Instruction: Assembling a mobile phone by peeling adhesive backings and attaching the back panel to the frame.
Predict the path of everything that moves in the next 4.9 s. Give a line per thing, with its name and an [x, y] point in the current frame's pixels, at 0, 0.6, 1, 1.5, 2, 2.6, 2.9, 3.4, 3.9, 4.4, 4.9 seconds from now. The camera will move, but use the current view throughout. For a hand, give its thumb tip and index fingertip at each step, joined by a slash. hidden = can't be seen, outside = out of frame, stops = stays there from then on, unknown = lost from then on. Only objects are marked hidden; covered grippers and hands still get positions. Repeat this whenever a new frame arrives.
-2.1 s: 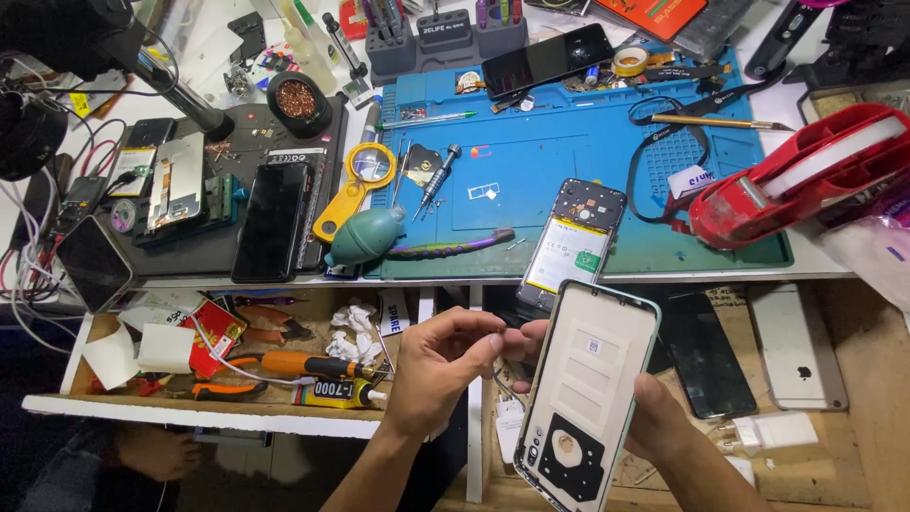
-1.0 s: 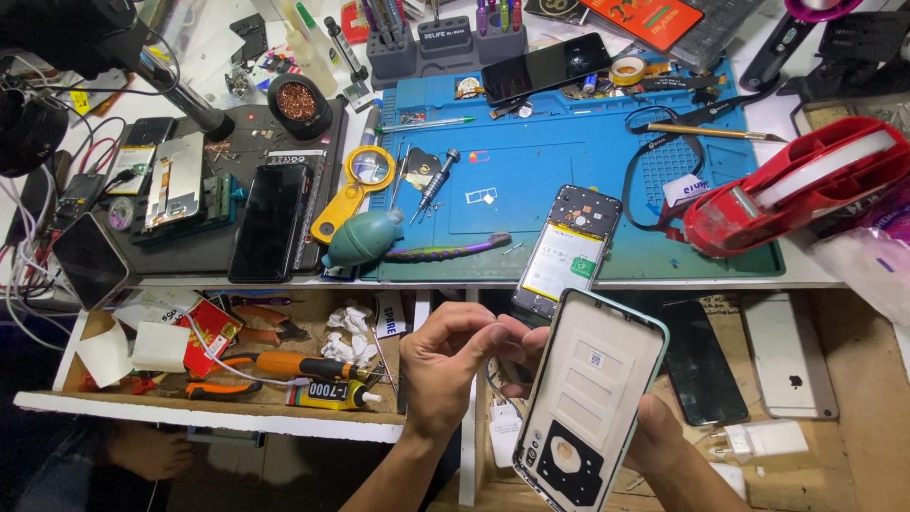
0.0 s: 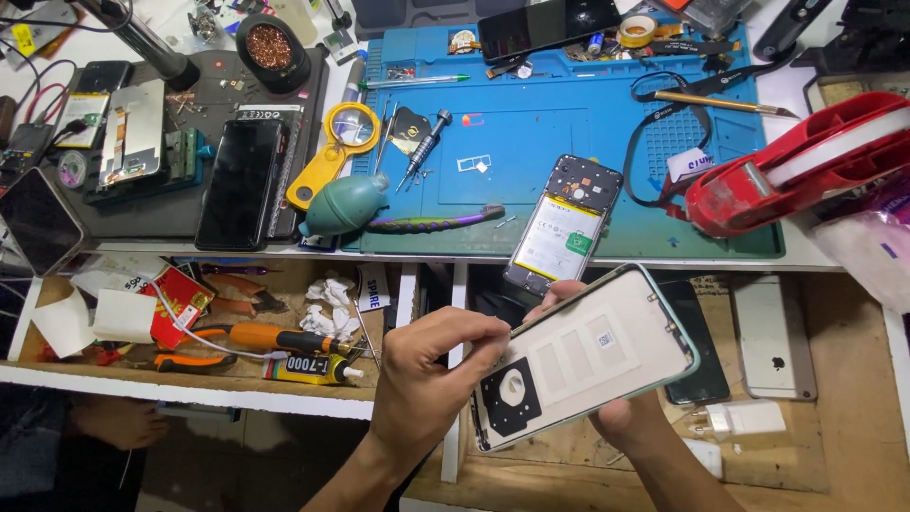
mint green phone back panel with white inside: [580, 358] [569, 369] [573, 364] [575, 357] [577, 350] [577, 354] [572, 358] [566, 364] stops
left hand: [504, 341]/[510, 337] [510, 337]/[509, 327] [514, 334]/[511, 334] [515, 336]/[512, 334] [519, 332]/[519, 331] [517, 329]/[519, 328] [516, 333]/[519, 327] [512, 338]/[511, 341] [511, 346]/[508, 345] stops
right hand: [616, 413]/[558, 287] [594, 430]/[549, 298] [591, 421]/[550, 294] [600, 411]/[555, 293] [599, 400]/[563, 286] [600, 404]/[563, 286] [601, 405]/[557, 292] [586, 415]/[548, 300] [579, 424]/[541, 305] [597, 427]/[541, 307] [597, 419]/[542, 306]

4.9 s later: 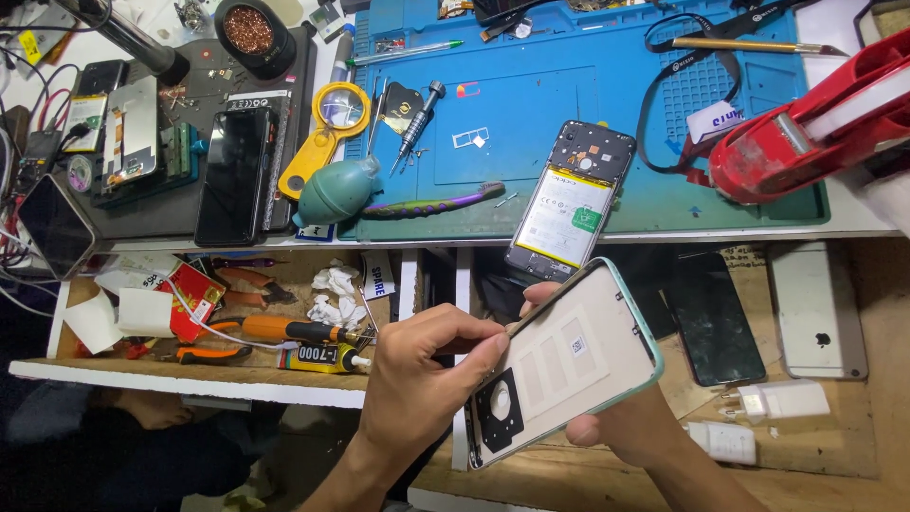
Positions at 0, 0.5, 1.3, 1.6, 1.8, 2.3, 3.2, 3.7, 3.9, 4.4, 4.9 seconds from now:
mint green phone back panel with white inside: [563, 364] [560, 367] [554, 370] [556, 368] [558, 365] [556, 367] [549, 376] stops
left hand: [503, 341]/[504, 335] [505, 344]/[503, 343] [498, 343]/[504, 344] [500, 346]/[504, 341] [501, 346]/[505, 336] [498, 347]/[502, 337] [495, 348]/[498, 348] [496, 353]/[497, 347] [497, 351]/[499, 345] [496, 354]/[496, 357] [494, 359]/[498, 354]
right hand: [587, 427]/[537, 295] [576, 431]/[533, 298] [561, 438]/[525, 303] [577, 426]/[530, 299] [579, 420]/[530, 299] [578, 420]/[528, 297] [564, 447]/[522, 305] [569, 438]/[522, 304] [568, 443]/[522, 306] [570, 447]/[523, 309] [563, 445]/[516, 316]

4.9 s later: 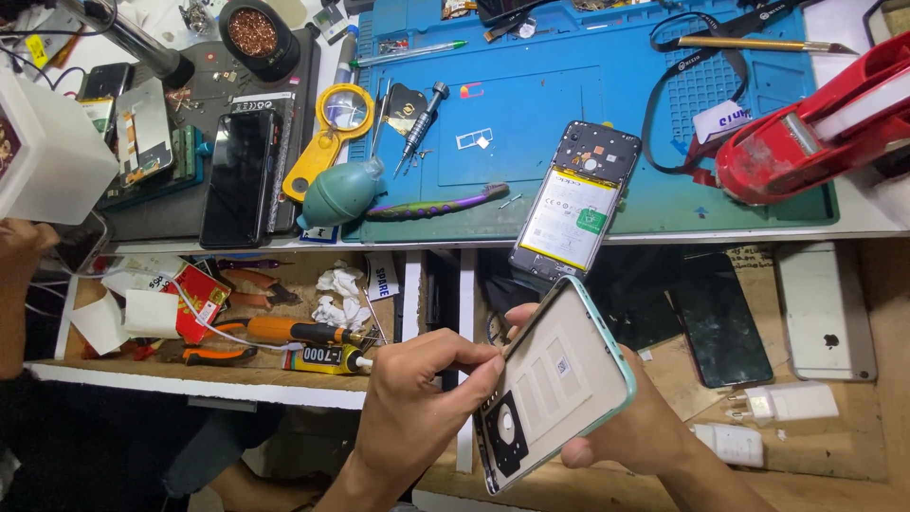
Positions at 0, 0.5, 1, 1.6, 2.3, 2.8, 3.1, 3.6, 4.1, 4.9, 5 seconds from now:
mint green phone back panel with white inside: [553, 383] [552, 381] [550, 382] [554, 379] [556, 378] [553, 380] [553, 380] [605, 339] [569, 349] [544, 440] [555, 442]
left hand: [498, 362]/[501, 356] [495, 363]/[502, 359] [497, 363]/[503, 361] [498, 364]/[501, 359] [496, 360]/[501, 352] [499, 360]/[502, 362] [498, 360]/[501, 363] [418, 407]/[462, 297] [458, 444]/[432, 307] [457, 472]/[460, 334] [468, 470]/[472, 338]
right hand: [567, 449]/[520, 318] [577, 435]/[519, 313] [566, 440]/[519, 315] [578, 420]/[523, 308] [590, 402]/[523, 305] [582, 408]/[519, 311] [576, 410]/[519, 313] [651, 368]/[579, 265] [648, 403]/[560, 274] [543, 395]/[530, 385] [539, 392]/[525, 378]

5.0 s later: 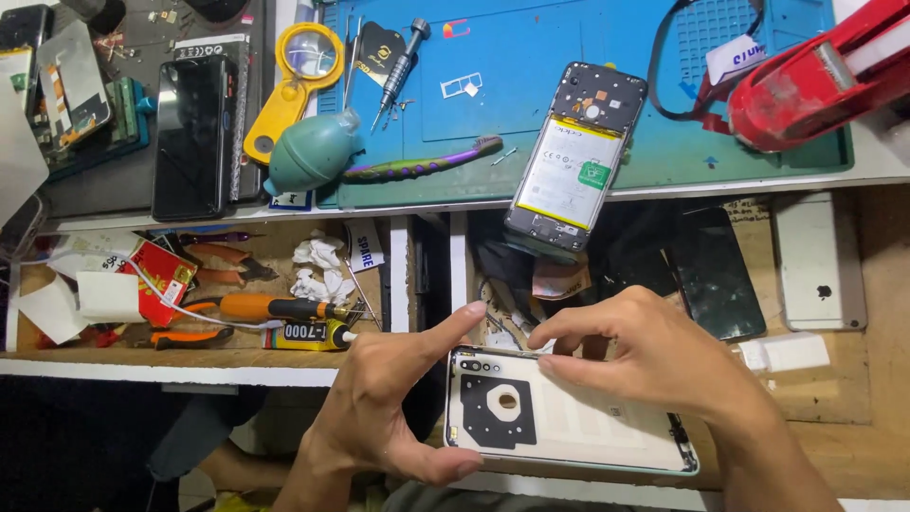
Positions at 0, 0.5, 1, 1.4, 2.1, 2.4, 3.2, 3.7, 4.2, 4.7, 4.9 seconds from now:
mint green phone back panel with white inside: [567, 415] [579, 415] [581, 433] [586, 436] [576, 439] [584, 441] [576, 443] [575, 445] [586, 445] [578, 443] [567, 440]
left hand: [477, 453]/[475, 310] [489, 456]/[485, 312] [510, 362]/[497, 355] [529, 367]/[486, 371] [503, 367]/[485, 372] [516, 373]/[508, 376] [509, 370]/[474, 375] [504, 376]/[479, 381] [506, 371]/[507, 384] [507, 381]/[506, 390] [511, 374]/[508, 373]
right hand: [546, 363]/[528, 348] [543, 353]/[541, 364] [543, 370]/[546, 383] [547, 372]/[557, 392] [544, 371]/[575, 391] [549, 377]/[565, 404] [543, 376]/[568, 402] [545, 380]/[574, 403] [543, 381]/[555, 410] [539, 377]/[559, 407] [535, 368]/[549, 391]

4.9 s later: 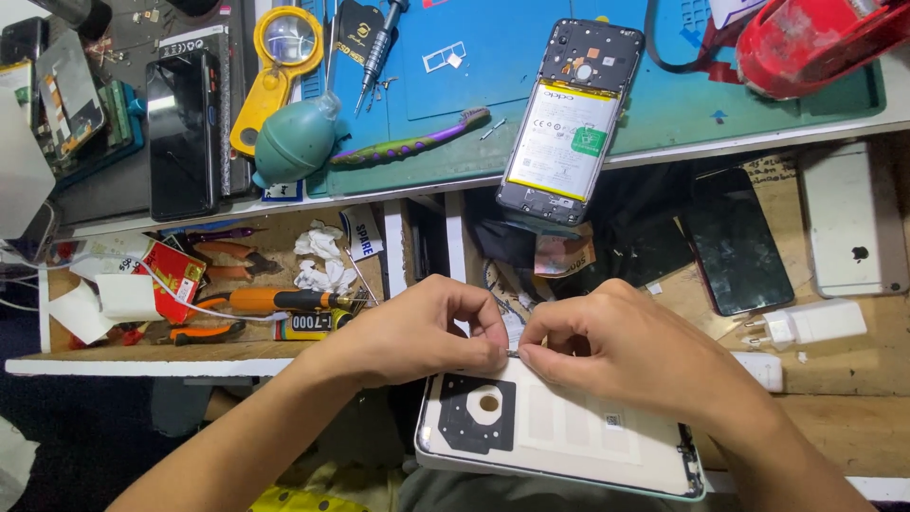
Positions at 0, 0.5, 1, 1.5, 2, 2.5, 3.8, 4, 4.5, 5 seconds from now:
mint green phone back panel with white inside: [560, 425] [549, 418] [543, 412] [544, 410] [544, 410] [540, 414] [562, 270] [589, 284] [588, 321] [579, 333]
left hand: [501, 358]/[499, 357] [508, 351]/[494, 341] [509, 342]/[494, 336] [504, 345]/[493, 333] [509, 340]/[496, 332] [504, 349]/[492, 339] [458, 251]/[461, 267] [488, 277]/[500, 287] [521, 307]/[526, 316] [514, 324]/[522, 339]
right hand: [526, 351]/[543, 375] [525, 345]/[537, 362] [523, 340]/[533, 354] [524, 338]/[536, 356] [527, 338]/[536, 356] [519, 342]/[526, 361] [647, 323]/[570, 154] [623, 309]/[579, 185] [615, 340]/[560, 212] [602, 364]/[543, 226]

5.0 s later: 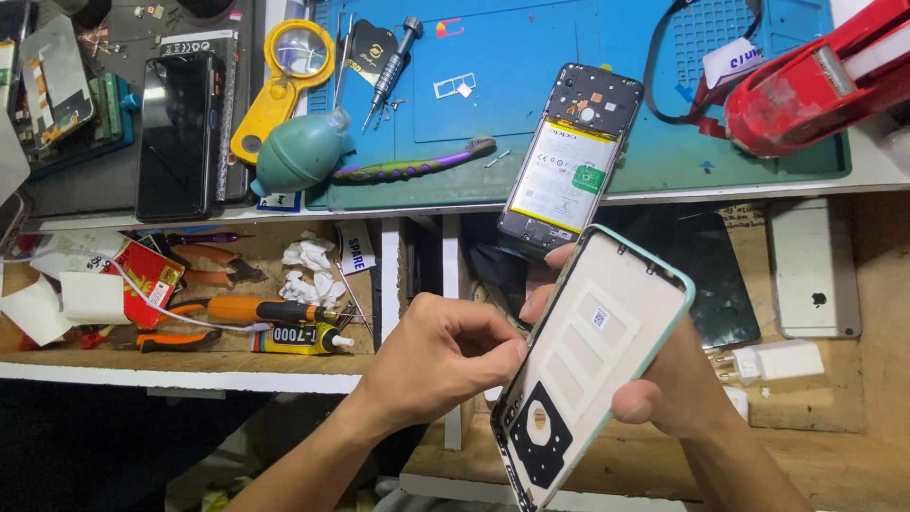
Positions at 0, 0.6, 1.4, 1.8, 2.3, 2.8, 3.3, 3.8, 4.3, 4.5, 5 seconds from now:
mint green phone back panel with white inside: [587, 366] [586, 375] [602, 356] [600, 357] [599, 359] [600, 361] [589, 365] [605, 350] [597, 362] stops
left hand: [518, 352]/[525, 367] [513, 360]/[510, 381] [514, 366]/[530, 344] [512, 361]/[525, 334] [510, 362]/[523, 342] [508, 366]/[521, 351] [517, 350]/[527, 359] [512, 347]/[519, 354] [504, 364]/[514, 374] stops
right hand: [628, 403]/[555, 259] [627, 422]/[548, 269] [662, 366]/[572, 249] [657, 371]/[572, 249] [653, 372]/[570, 251] [659, 376]/[570, 252] [632, 396]/[562, 258] [669, 373]/[582, 248] [642, 390]/[568, 258] [647, 397]/[565, 258] [637, 402]/[565, 264]

